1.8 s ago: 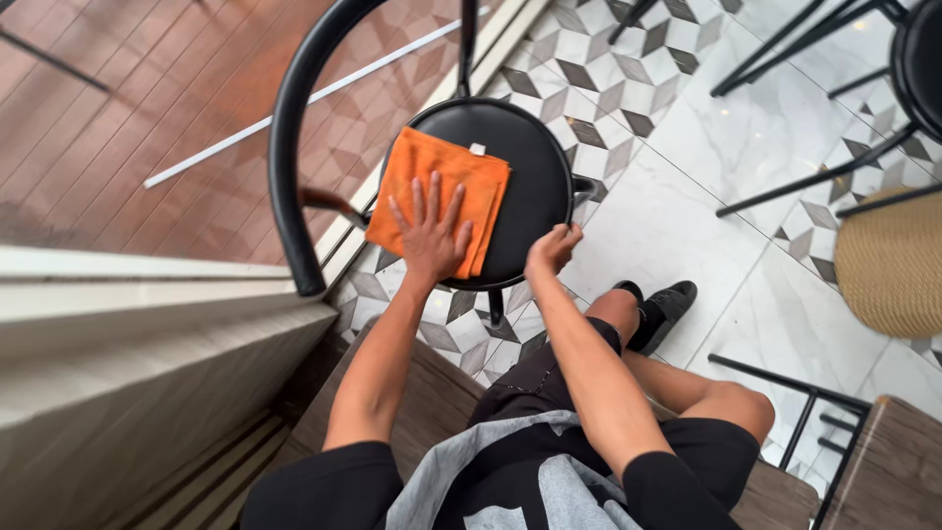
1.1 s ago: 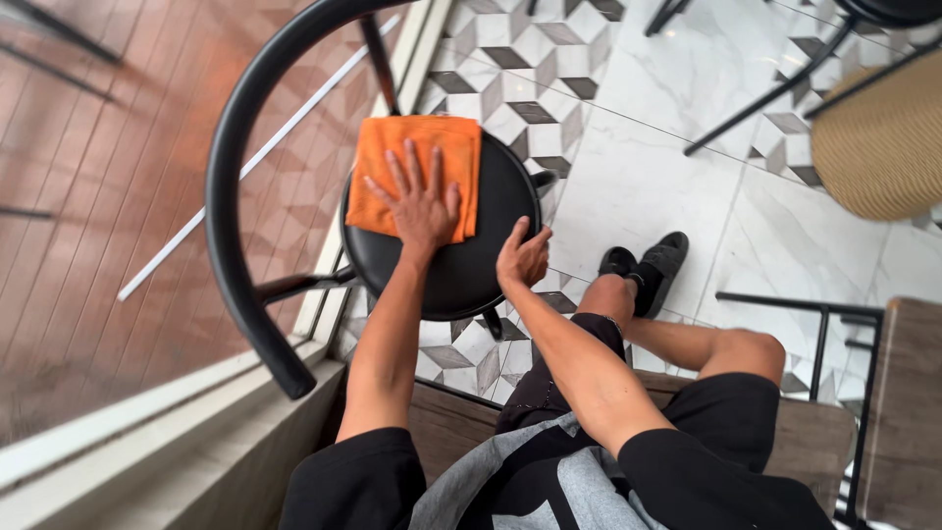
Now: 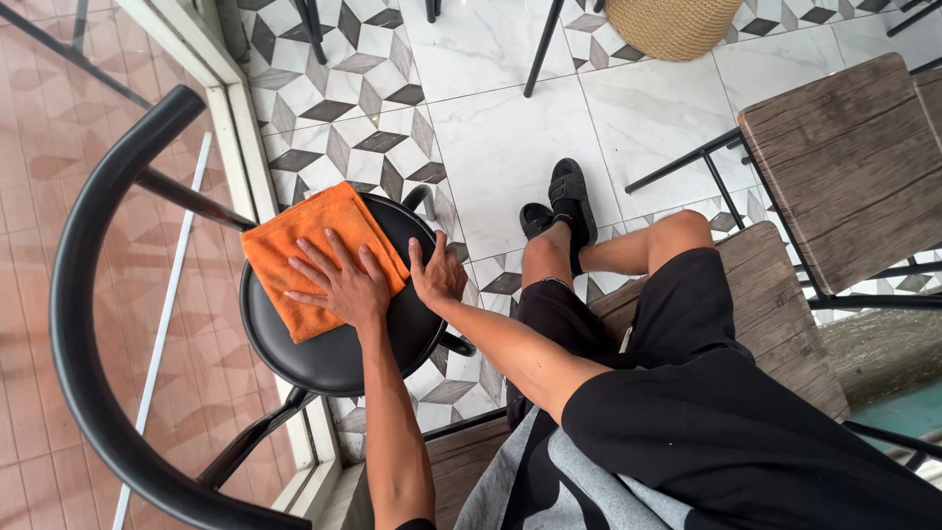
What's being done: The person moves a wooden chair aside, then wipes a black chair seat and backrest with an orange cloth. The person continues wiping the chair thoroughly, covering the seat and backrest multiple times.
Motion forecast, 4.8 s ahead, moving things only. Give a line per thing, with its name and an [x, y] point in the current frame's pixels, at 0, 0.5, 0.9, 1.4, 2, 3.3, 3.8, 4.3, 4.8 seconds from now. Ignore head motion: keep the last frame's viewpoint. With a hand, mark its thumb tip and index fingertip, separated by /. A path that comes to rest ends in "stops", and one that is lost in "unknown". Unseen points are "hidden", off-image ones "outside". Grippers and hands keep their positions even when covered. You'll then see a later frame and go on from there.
orange cloth: [322, 261] [332, 293] [288, 276] [289, 260] [302, 257] [338, 274] [278, 250] [312, 289] [161, 248]
left hand: [362, 246]/[327, 230] [373, 278]/[334, 263] [320, 258]/[277, 248] [324, 242]/[283, 227] [338, 239]/[299, 225] [378, 257]/[338, 243] [305, 225]/[266, 212] [349, 271]/[309, 261] [176, 284]/[156, 280]

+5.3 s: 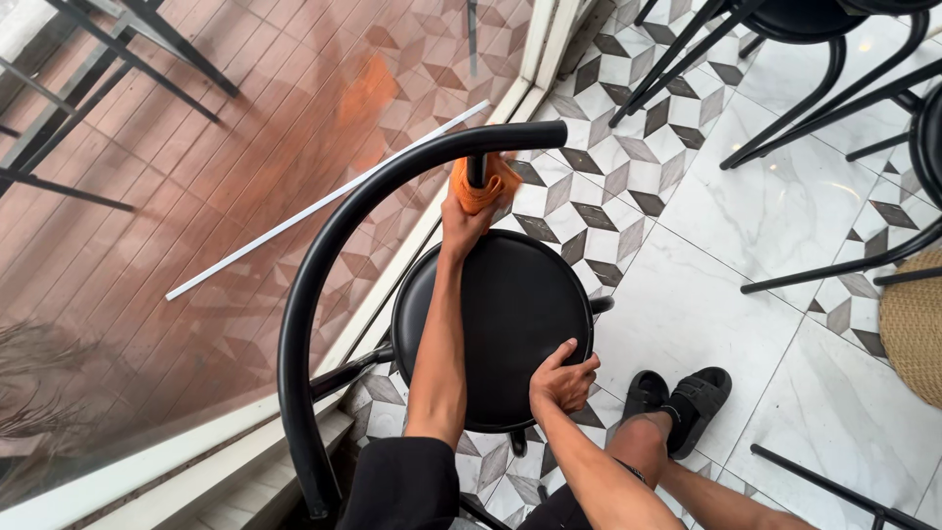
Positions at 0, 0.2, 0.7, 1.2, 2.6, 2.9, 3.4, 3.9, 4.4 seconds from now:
orange cloth: [481, 180] [485, 177] [486, 186] [491, 185] [488, 184] [491, 179] [483, 183] [480, 180] [450, 336]
left hand: [502, 196]/[478, 166] [508, 190]/[488, 168] [507, 182]/[494, 179] [510, 177]/[499, 169] [512, 179]/[495, 172] [512, 171]/[495, 165] [509, 182]/[495, 178] [508, 187]/[488, 177] [495, 378]/[467, 318]

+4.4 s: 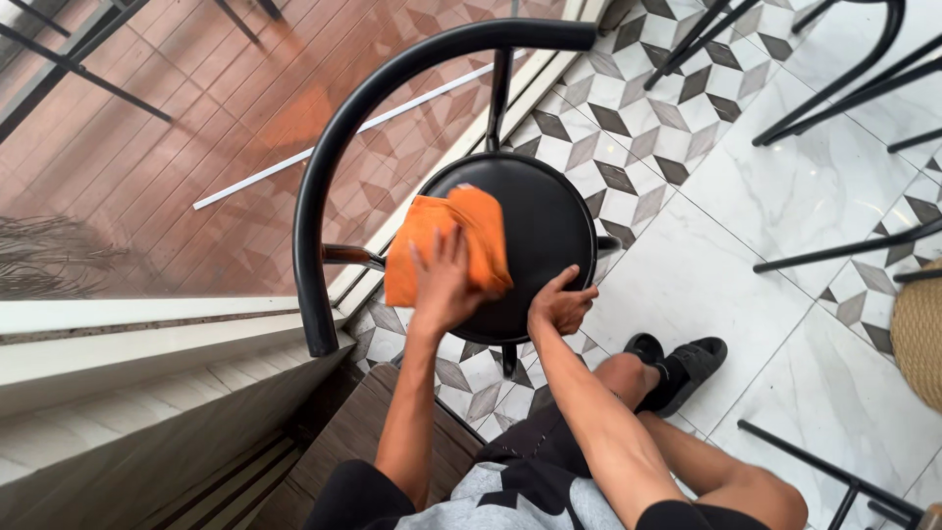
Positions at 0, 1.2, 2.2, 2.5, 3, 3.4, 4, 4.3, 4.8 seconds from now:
orange cloth: [446, 247] [449, 213] [437, 276] [492, 284] [498, 299] [437, 259] [470, 240] [436, 258] [493, 231]
left hand: [484, 291]/[464, 232] [486, 213]/[460, 181] [477, 292]/[456, 260] [525, 315]/[521, 277] [536, 329]/[527, 294] [475, 275]/[457, 241] [504, 262]/[490, 226] [472, 275]/[449, 246] [525, 260]/[519, 220]
right hand: [575, 267]/[591, 288] [588, 267]/[593, 281] [587, 278]/[589, 284] [576, 273]/[587, 277] [572, 268]/[563, 268] [578, 275]/[568, 282] [589, 250]/[568, 268] stops

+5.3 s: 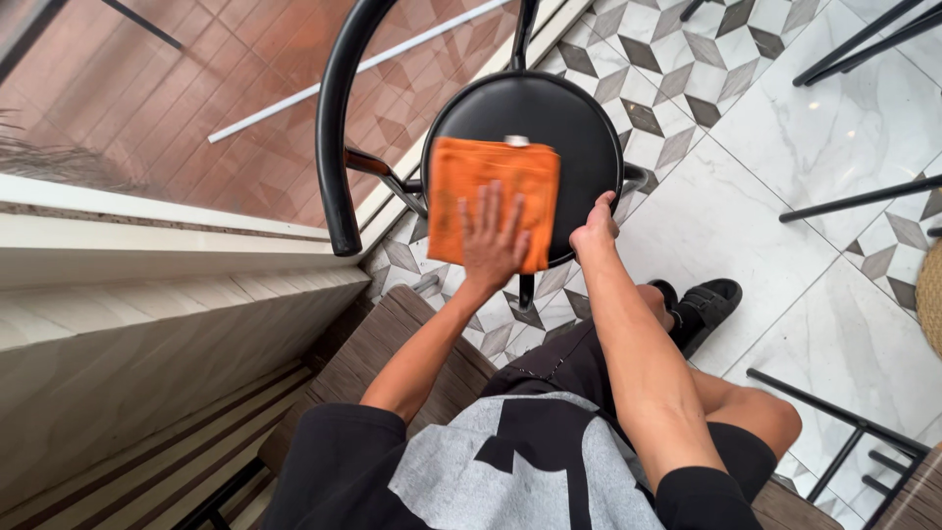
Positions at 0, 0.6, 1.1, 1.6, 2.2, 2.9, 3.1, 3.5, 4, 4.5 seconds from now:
orange cloth: [493, 202] [451, 159] [503, 222] [459, 215] [447, 181] [477, 117] [504, 112] [519, 119] [497, 110] [516, 133]
left hand: [526, 230]/[515, 190] [479, 177]/[457, 143] [539, 252]/[533, 217] [497, 232]/[477, 198] [479, 194]/[459, 161] [511, 115]/[494, 81] [547, 122]/[533, 86] [553, 151]/[548, 112] [534, 124]/[526, 83] [560, 157]/[548, 109]
right hand: [616, 188]/[592, 209] [610, 197]/[588, 220] [595, 233]/[588, 227] [559, 248]/[553, 254] [581, 219]/[601, 229] [571, 201]/[613, 242] [568, 204]/[616, 238] [569, 208]/[619, 240] [568, 205]/[609, 242] [565, 206]/[602, 241]

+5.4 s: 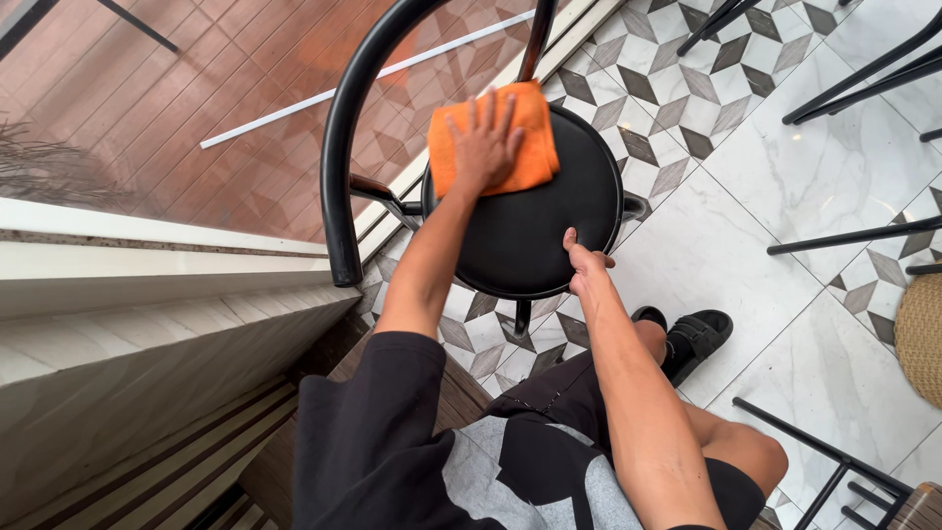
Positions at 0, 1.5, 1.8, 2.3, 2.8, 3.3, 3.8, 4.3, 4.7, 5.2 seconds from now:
orange cloth: [493, 140] [470, 213] [464, 184] [525, 161] [444, 219] [444, 232] [524, 263] [483, 265] [489, 221] [466, 228]
left hand: [522, 131]/[510, 95] [501, 219]/[477, 181] [498, 181]/[472, 142] [562, 166]/[556, 123] [454, 222]/[429, 188] [457, 241]/[437, 208] [562, 287]/[558, 247] [519, 277]/[497, 244] [521, 233]/[512, 193] [492, 229]/[472, 200]
right hand: [568, 230]/[612, 270] [604, 256]/[596, 258] [599, 256]/[598, 254] [599, 254]/[590, 251] [590, 268]/[568, 253] [588, 263]/[564, 250] [594, 273]/[560, 254] [593, 273]/[560, 256] [599, 268]/[561, 260] [596, 265]/[570, 246]

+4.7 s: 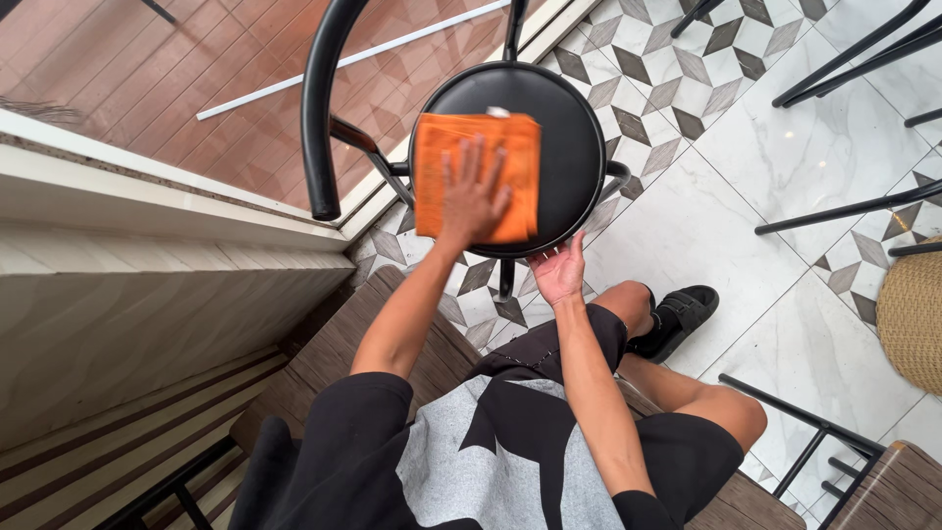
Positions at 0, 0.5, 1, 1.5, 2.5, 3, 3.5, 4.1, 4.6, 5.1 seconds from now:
orange cloth: [477, 177] [455, 186] [514, 102] [476, 100] [499, 106] [502, 194] [494, 119] [504, 137] [503, 172] [495, 111]
left hand: [507, 190]/[498, 149] [480, 187]/[461, 158] [551, 99]/[536, 65] [506, 100]/[493, 63] [533, 111]/[519, 69] [535, 213]/[528, 172] [528, 125]/[516, 86] [539, 152]/[531, 110] [538, 192]/[528, 151] [531, 116]/[518, 77]
right hand: [584, 230]/[548, 225] [579, 225]/[557, 210] [576, 221]/[557, 208] [573, 222]/[555, 208] [573, 224]/[552, 212] [580, 224]/[550, 212] [585, 191]/[610, 193] [573, 188]/[603, 182] [576, 189]/[602, 188] [577, 193]/[598, 188]

